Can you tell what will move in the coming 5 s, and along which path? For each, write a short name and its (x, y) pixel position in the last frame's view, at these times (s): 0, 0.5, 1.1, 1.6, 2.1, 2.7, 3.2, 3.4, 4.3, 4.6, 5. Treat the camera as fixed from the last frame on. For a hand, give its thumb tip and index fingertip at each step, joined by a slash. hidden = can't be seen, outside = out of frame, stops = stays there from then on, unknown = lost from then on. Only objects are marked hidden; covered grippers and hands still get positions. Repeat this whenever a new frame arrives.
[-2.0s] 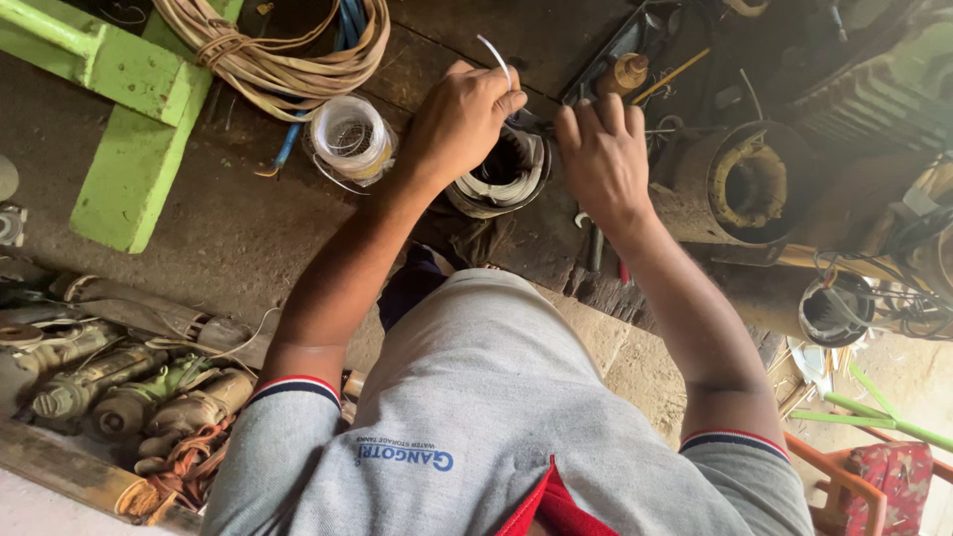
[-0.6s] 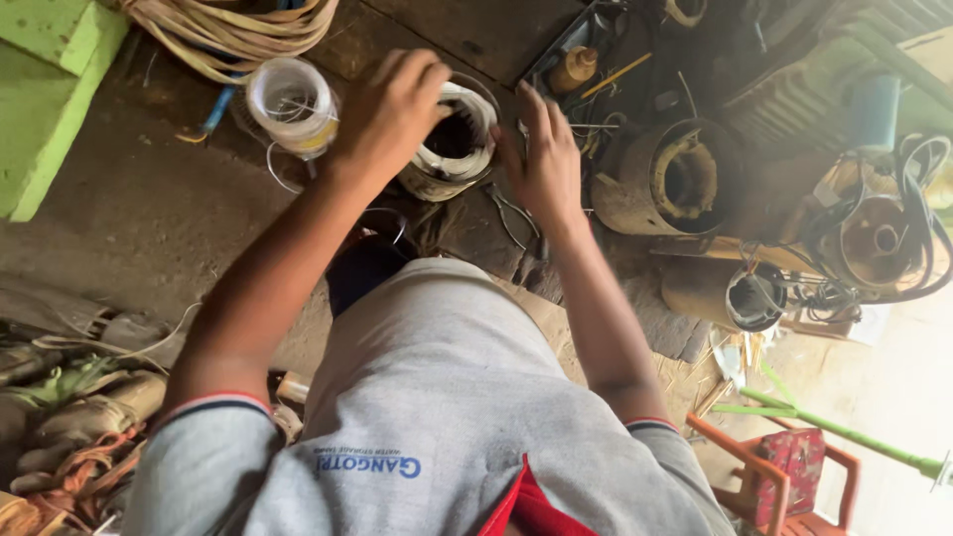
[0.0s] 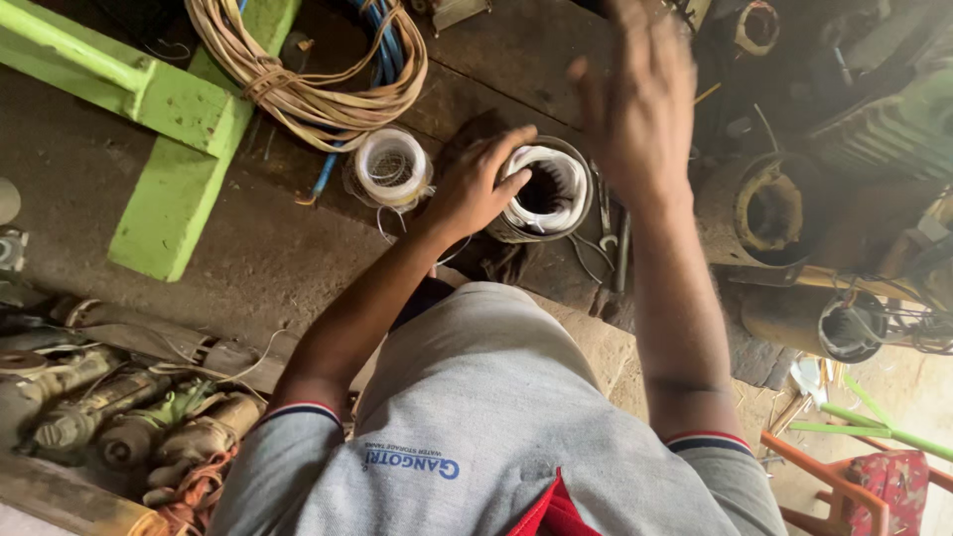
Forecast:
metal motor stator with white windings and lead wires: (542, 191) (504, 155) (523, 148) (529, 159) (522, 158) (539, 183) (571, 233) (577, 247) (453, 171) (508, 209) (492, 201)
left hand: (527, 168)/(523, 137) (435, 158)/(429, 141) (504, 188)/(517, 150) (497, 216)/(506, 183) (491, 207)/(498, 150) (505, 185)/(510, 127) (511, 198)/(493, 179) (530, 216)/(508, 220) (484, 204)/(458, 181) (500, 270)/(501, 229) (474, 242)/(477, 224)
right hand: (581, 83)/(617, 20) (525, 83)/outside (507, 212)/(528, 164) (531, 218)/(529, 188) (541, 217)/(557, 177) (510, 246)/(522, 199) (609, 266)/(598, 262) (618, 284)/(610, 281) (518, 221)/(514, 215) (534, 207)/(556, 172) (521, 204)/(540, 164)

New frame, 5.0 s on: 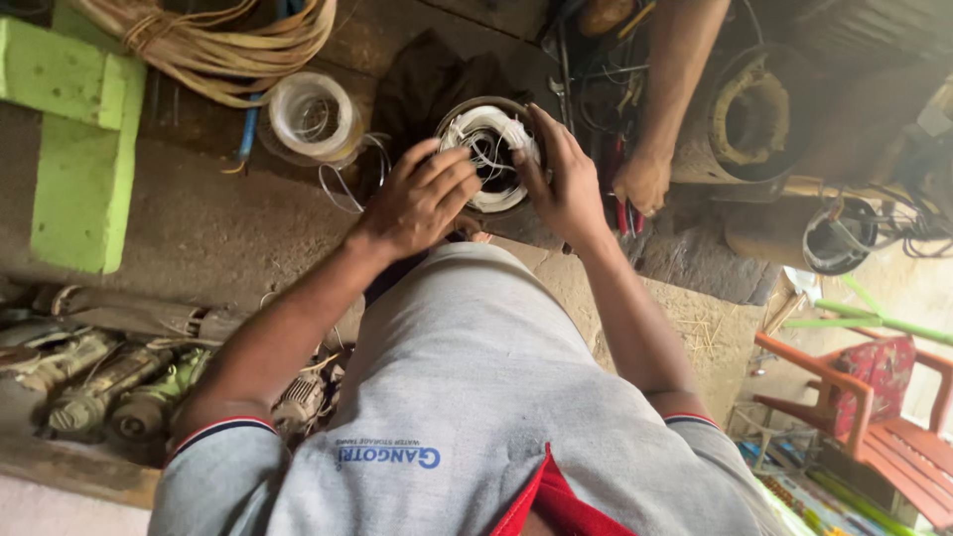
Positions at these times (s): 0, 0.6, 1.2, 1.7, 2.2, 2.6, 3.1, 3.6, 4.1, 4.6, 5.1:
metal motor stator with white windings and lead wires: (487, 155) (479, 118) (487, 130) (485, 112) (482, 105) (479, 97) (478, 115) (482, 97) (492, 86) (490, 118) (478, 132)
left hand: (473, 203)/(474, 182) (488, 150)/(477, 105) (437, 140)/(475, 108) (447, 136)/(468, 121) (457, 146)/(466, 124) (467, 166)/(476, 109) (495, 35)/(503, 37) (495, 164)/(483, 118) outside/(496, 11) (458, 106)/(455, 134) (424, 194)/(423, 178)
right hand: (520, 154)/(534, 105) (521, 50)/(510, 34) (480, 176)/(484, 132) (488, 170)/(485, 128) (486, 168)/(480, 131) (509, 87)/(539, 42) (519, 64)/(519, 45) (523, 73)/(521, 44) (552, 9)/(554, 1) (514, 135)/(545, 104) (468, 123)/(495, 114)

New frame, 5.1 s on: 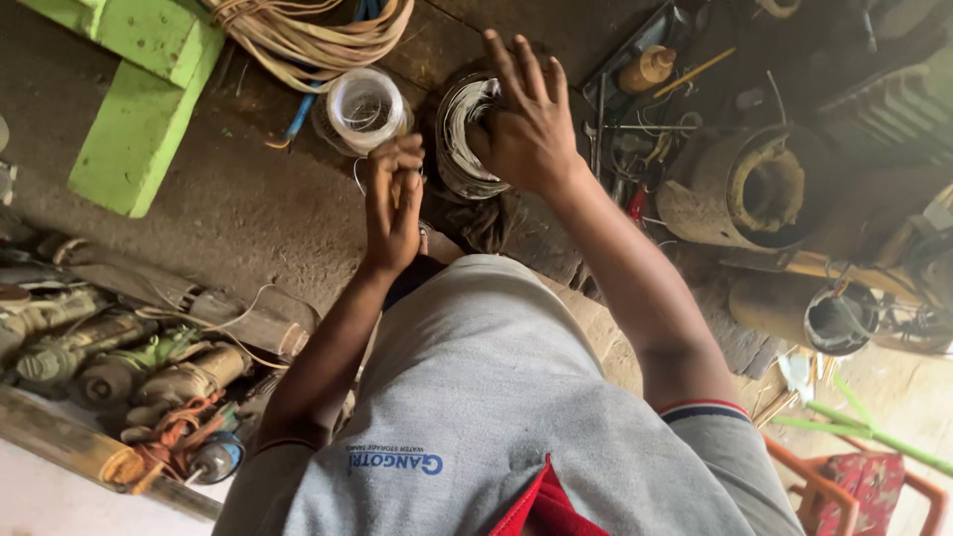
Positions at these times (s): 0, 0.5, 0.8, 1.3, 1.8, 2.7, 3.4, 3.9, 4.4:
metal motor stator with white windings and lead wires: (479, 137) (484, 142) (482, 143) (475, 114) (472, 73) (480, 80) stops
left hand: (413, 176)/(416, 162) (419, 204)/(412, 186) (518, 97)/(525, 25) (494, 62)/(501, 54) (483, 79)/(490, 55) (355, 67)/(371, 39) outside outside (448, 96)/(475, 78)
right hand: (475, 129)/(503, 128) (561, 83)/(516, 52) (521, 108)/(518, 80) (519, 93)/(529, 88) (499, 144)/(517, 99) (505, 168)/(581, 108) (812, 323)/(840, 342) (743, 392)/(733, 352) (481, 206)/(490, 189)

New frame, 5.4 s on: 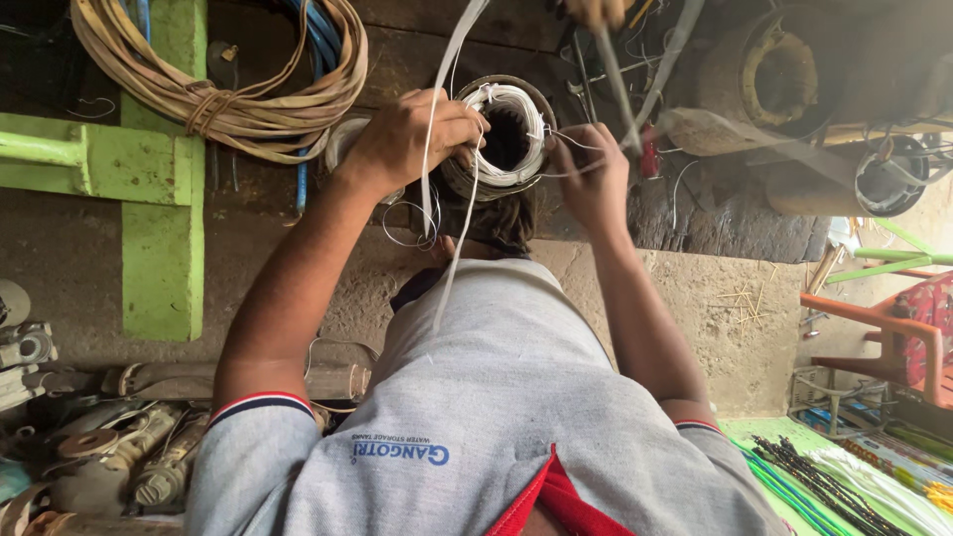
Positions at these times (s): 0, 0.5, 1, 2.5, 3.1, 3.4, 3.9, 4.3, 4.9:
metal motor stator with white windings and lead wires: (502, 137) (500, 139) (495, 140) (517, 145) (519, 167) (523, 161) (470, 144) (442, 147) (469, 157)
left hand: (474, 143)/(478, 139) (472, 141)/(479, 137) (475, 137)/(480, 134) (488, 188)/(496, 162) (494, 210)/(501, 174) (503, 205)/(503, 176) (535, 157)/(536, 142) (512, 160)/(512, 144) (490, 187)/(515, 167)
right hand: (551, 143)/(558, 145) (548, 164)/(554, 141) (545, 160)/(544, 145) (561, 171)/(563, 157) (570, 187)/(574, 171) (553, 263)/(534, 241) (556, 187)/(561, 173) (717, 239)/(733, 220) (541, 221)/(538, 203)

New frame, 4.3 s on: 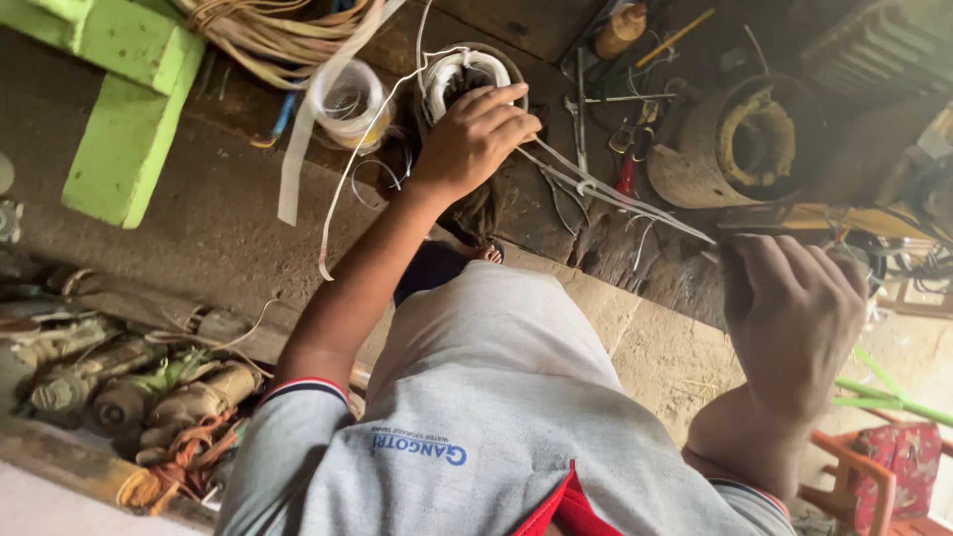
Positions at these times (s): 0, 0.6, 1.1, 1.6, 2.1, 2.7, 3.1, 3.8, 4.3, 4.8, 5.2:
metal motor stator with white windings and lead wires: (469, 89) (494, 100) (511, 99) (515, 101) (516, 101) (516, 90) (511, 100) (505, 111) (505, 112) (509, 115) (530, 80)
left hand: (531, 133)/(536, 117) (503, 148)/(533, 131) (517, 173)/(527, 166) (520, 169)/(522, 138) (520, 165)/(527, 165) (521, 162)/(526, 159) (515, 167)/(518, 168) (497, 177)/(505, 175) (497, 179)/(507, 175) (507, 198)/(506, 190) (524, 198)/(513, 186)
right hand: (705, 246)/(724, 230) (542, 191)/(545, 175) (535, 237)/(532, 223) (553, 208)/(549, 196) (517, 223)/(515, 216) (524, 241)/(519, 231) (652, 227)/(654, 217) (669, 237)/(683, 230) (662, 252)/(666, 250) (708, 243)/(717, 225) (724, 230)/(721, 229)

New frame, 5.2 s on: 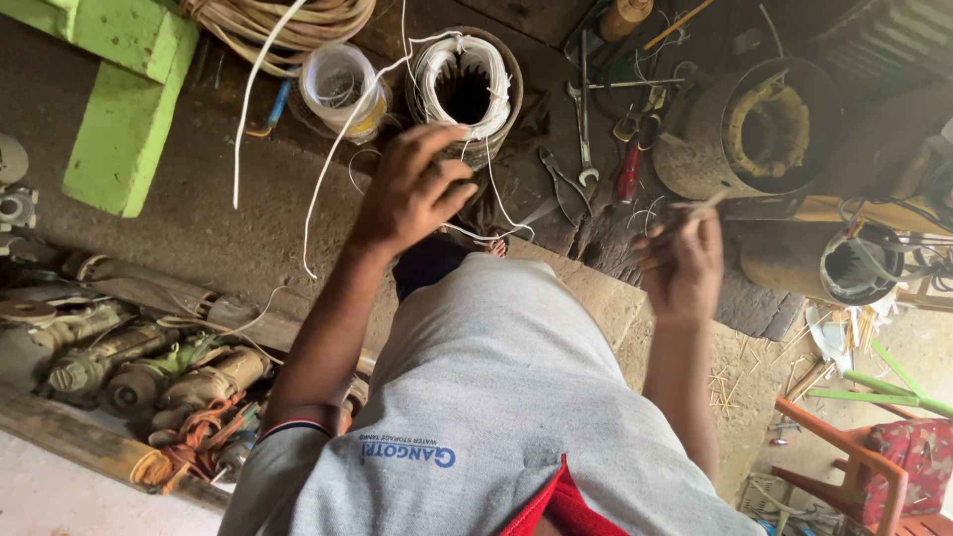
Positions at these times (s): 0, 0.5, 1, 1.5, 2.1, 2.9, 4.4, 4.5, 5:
small knife with dark handle: (694, 216) (591, 208) (609, 148) (552, 126) (590, 158) (556, 139) (570, 129) (568, 129) (560, 149)
left hand: (476, 184)/(466, 171) (526, 146)/(522, 127) (535, 115)/(538, 101) (529, 118)/(533, 104) (535, 140)/(506, 148) (530, 132)/(509, 139) (534, 144)/(524, 142) (534, 144)/(526, 140) (535, 159)/(526, 149)
right hand: (682, 218)/(679, 217) (579, 251)/(580, 207) (587, 169)/(608, 104) (548, 143)/(553, 101) (599, 182)/(615, 149) (557, 159)/(552, 122) (544, 151)/(571, 110) (549, 148)/(571, 109) (551, 170)/(561, 135)

